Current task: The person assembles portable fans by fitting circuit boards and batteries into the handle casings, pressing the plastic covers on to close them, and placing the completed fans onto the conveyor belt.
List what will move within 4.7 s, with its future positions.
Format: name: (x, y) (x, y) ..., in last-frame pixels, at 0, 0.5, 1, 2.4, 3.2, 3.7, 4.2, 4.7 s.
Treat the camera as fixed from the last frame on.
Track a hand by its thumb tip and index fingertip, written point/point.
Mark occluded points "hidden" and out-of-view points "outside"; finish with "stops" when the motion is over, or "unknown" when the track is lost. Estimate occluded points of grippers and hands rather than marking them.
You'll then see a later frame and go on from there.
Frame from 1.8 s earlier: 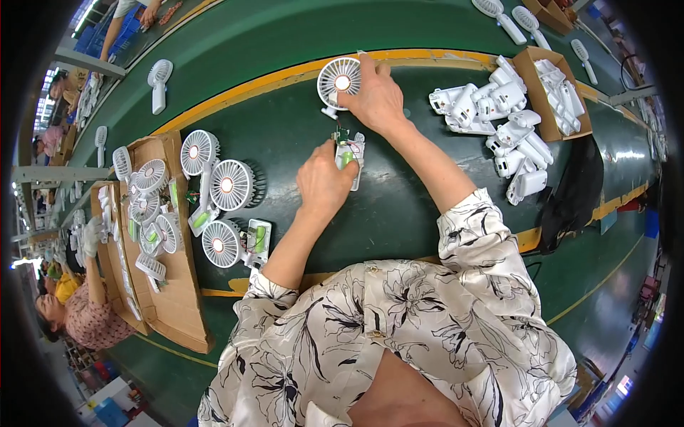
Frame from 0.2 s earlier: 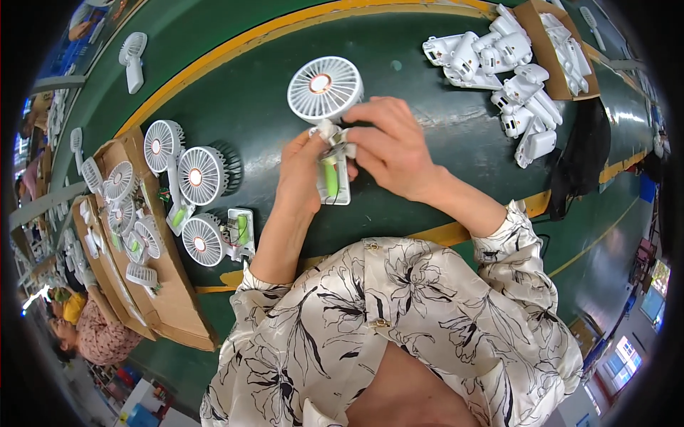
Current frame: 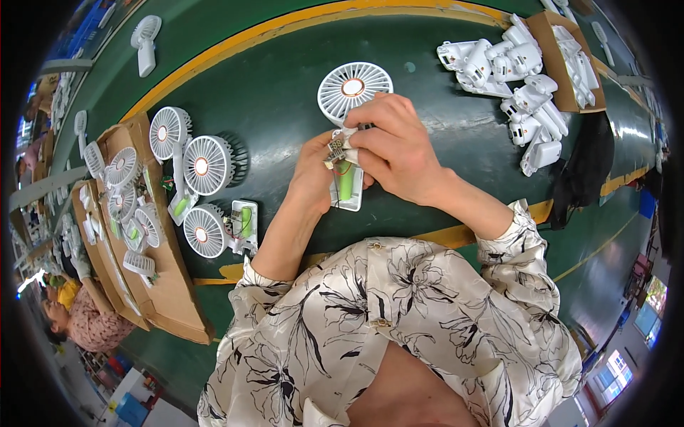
left hand: (338, 137)/(359, 136) (331, 126)/(353, 124) (335, 125)/(354, 127) (338, 128)/(360, 128) (366, 148)/(371, 138) (360, 142)/(368, 137) (364, 158)/(367, 132) (368, 162)/(371, 139)
right hand: (362, 149)/(359, 142) (375, 165)/(376, 164) (379, 152)/(374, 143) (384, 140)/(375, 132) (383, 157)/(380, 147) (380, 153)/(376, 146) (377, 153)/(376, 144) (386, 155)/(383, 147)

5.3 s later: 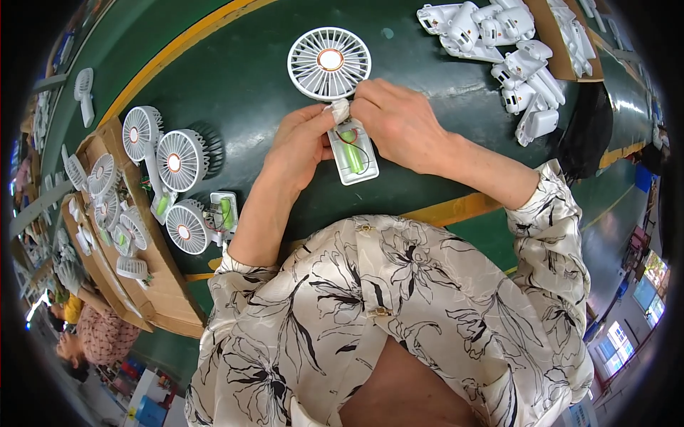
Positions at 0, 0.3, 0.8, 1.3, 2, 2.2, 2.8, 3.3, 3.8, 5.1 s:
white handheld fan with green battery: (338, 101) (337, 104) (324, 104) (324, 101) (325, 102) (326, 99) (319, 108) (326, 107) (335, 101) (306, 98)
white plastic handle cover: hidden hidden hidden hidden hidden (526, 24) (503, 21) (456, 65) (378, 165) (345, 132)
left hand: (340, 107)/(350, 112) (341, 114)/(350, 115) (330, 112)/(337, 101) (333, 112)/(339, 101) (325, 116)/(330, 103) (326, 107)/(334, 99) (323, 114)/(338, 109) (325, 113)/(340, 107) (321, 100)/(346, 98) (317, 107)/(331, 93)
right hand: (369, 122)/(366, 116) (368, 128)/(367, 119) (389, 128)/(373, 91) (392, 133)/(381, 93) (366, 155)/(348, 142) (371, 149)/(346, 132) (524, 33)/(499, 10) (464, 98)/(460, 40) (386, 195)/(392, 139) (350, 150)/(368, 111)

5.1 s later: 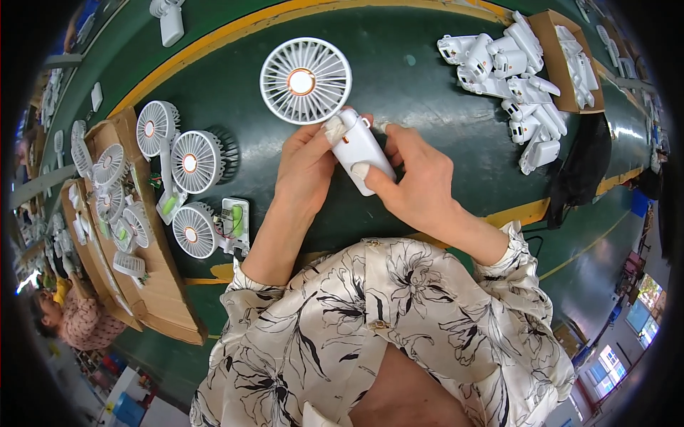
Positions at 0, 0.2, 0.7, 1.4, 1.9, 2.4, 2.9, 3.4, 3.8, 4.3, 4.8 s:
white handheld fan with green battery: (327, 115) (329, 117) (336, 114) (326, 100) (319, 105) outside outside outside outside hidden hidden
white plastic handle cover: (360, 152) (361, 156) (363, 151) (357, 132) (362, 128) outside outside outside outside hidden hidden
white handheld fan with green battery: (88, 115) (88, 115) (88, 115) (88, 115) (88, 115) (88, 115) (110, 82) (273, 81) (345, 111) (341, 112) (320, 122)
left hand: (340, 125)/(353, 112) (343, 133)/(356, 114) (362, 138)/(362, 111) (325, 130)/(340, 106) (334, 119)/(335, 97) (189, 105)/(196, 89) (127, 73)/(122, 71) (223, 116)/(252, 96) (301, 174)/(284, 132) (316, 173)/(315, 137) (263, 149)/(286, 121)
right hand: (367, 170)/(387, 133) (350, 171)/(358, 155) (359, 163)/(354, 149) (355, 148)/(337, 136) (340, 145)/(339, 117) outside (353, 87)/(349, 56) (358, 61)/(375, 29) (395, 67)/(420, 34) (378, 108)/(354, 39) (379, 108)/(358, 55)

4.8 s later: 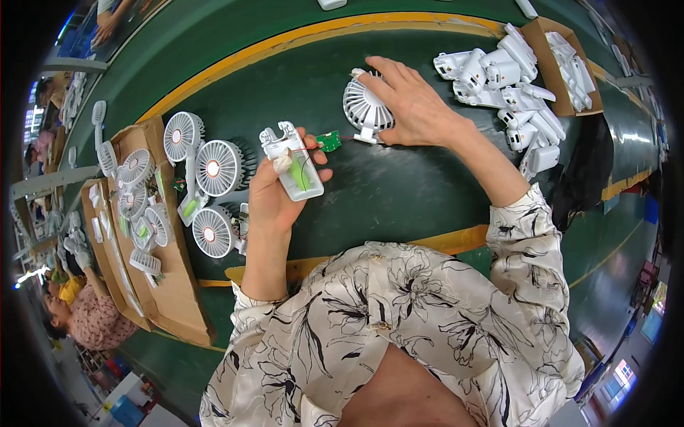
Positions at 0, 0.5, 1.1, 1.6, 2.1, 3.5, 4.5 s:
white handheld fan with green battery: (332, 135) (352, 146) (370, 131) (371, 164) (372, 157) (359, 154) (356, 144)
left hand: (282, 155)/(303, 132) (318, 169)/(334, 142) (323, 166)/(347, 160) (371, 193)/(371, 175) (373, 174)/(377, 167) (361, 156)/(369, 165) (347, 147)/(366, 146)
right hand: (386, 123)/(365, 75) (392, 80)/(369, 106) (414, 77)/(414, 64) (356, 117)/(354, 105) (357, 111)/(357, 100) (361, 162)/(357, 155) (385, 171)/(382, 166)

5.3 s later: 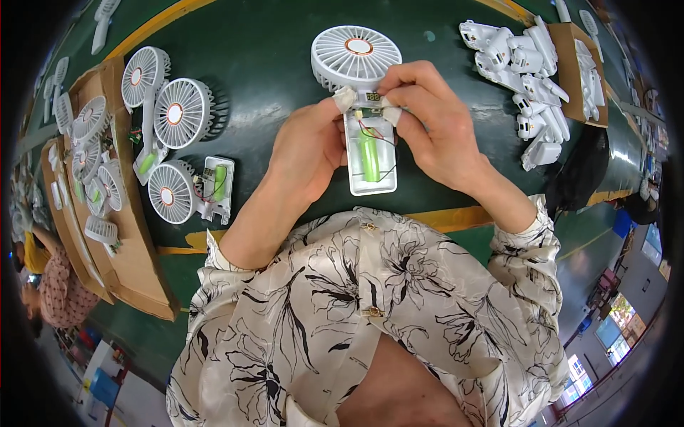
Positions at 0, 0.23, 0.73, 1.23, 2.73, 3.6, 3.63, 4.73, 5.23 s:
white handheld fan with green battery: (363, 104) (363, 104) (364, 104) (364, 103) (366, 105) (329, 85) (329, 85) (347, 101) (350, 96)
white plastic handle cover: hidden hidden hidden hidden hidden hidden hidden (540, 63) (527, 53)
left hand: (342, 95)/(364, 94) (344, 96)/(368, 97) (349, 97)/(370, 107) (366, 122)/(374, 117) (365, 127)/(375, 114) (342, 99)/(347, 79) (343, 101)/(346, 80) (340, 118)/(350, 101) (352, 111)/(361, 103)
right hand: (401, 110)/(391, 102) (400, 112)/(391, 103) (402, 123)/(394, 113) (392, 137)/(385, 120) (391, 134)/(392, 124) (371, 128)/(378, 93) (371, 127)/(376, 95) (372, 179)/(362, 149) (533, 70)/(529, 56)

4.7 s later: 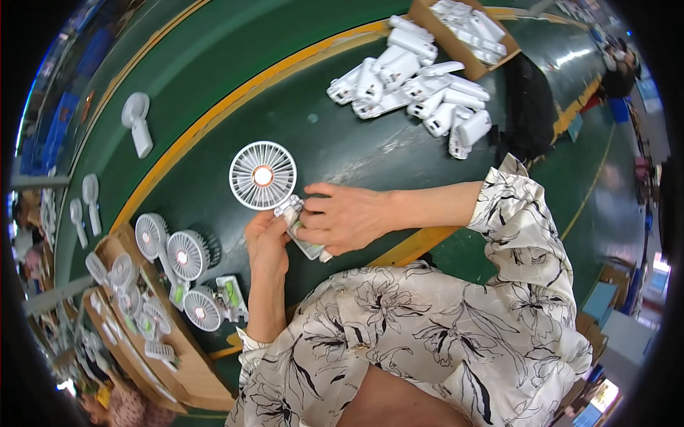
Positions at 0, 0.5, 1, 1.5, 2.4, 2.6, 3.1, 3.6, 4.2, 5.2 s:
white handheld fan with green battery: (283, 203) (288, 196) (295, 198) (296, 199) (289, 198) (289, 198) (266, 202) (269, 203) (267, 181) (118, 168)
white plastic handle cover: (398, 68) (395, 64) (400, 54) (334, 228) (294, 221) (301, 221) (295, 218) (300, 223) (296, 196) (119, 178)
left hand: (287, 215)/(290, 200) (294, 206)/(301, 195) (298, 209)/(307, 198) (296, 208)/(308, 196) (275, 197)/(300, 190) (293, 198)/(308, 197) (275, 212)/(278, 191) (276, 219)/(282, 193) (289, 198)/(278, 172) (330, 269)/(334, 247)
right hand: (329, 247)/(304, 231) (415, 70)/(404, 62) (407, 69)/(383, 46) (369, 242)/(349, 192) (321, 229)/(317, 199) (318, 229)/(312, 200) (301, 239)/(308, 210) (297, 245)/(301, 220) (291, 211)/(291, 200) (196, 257)/(176, 223)

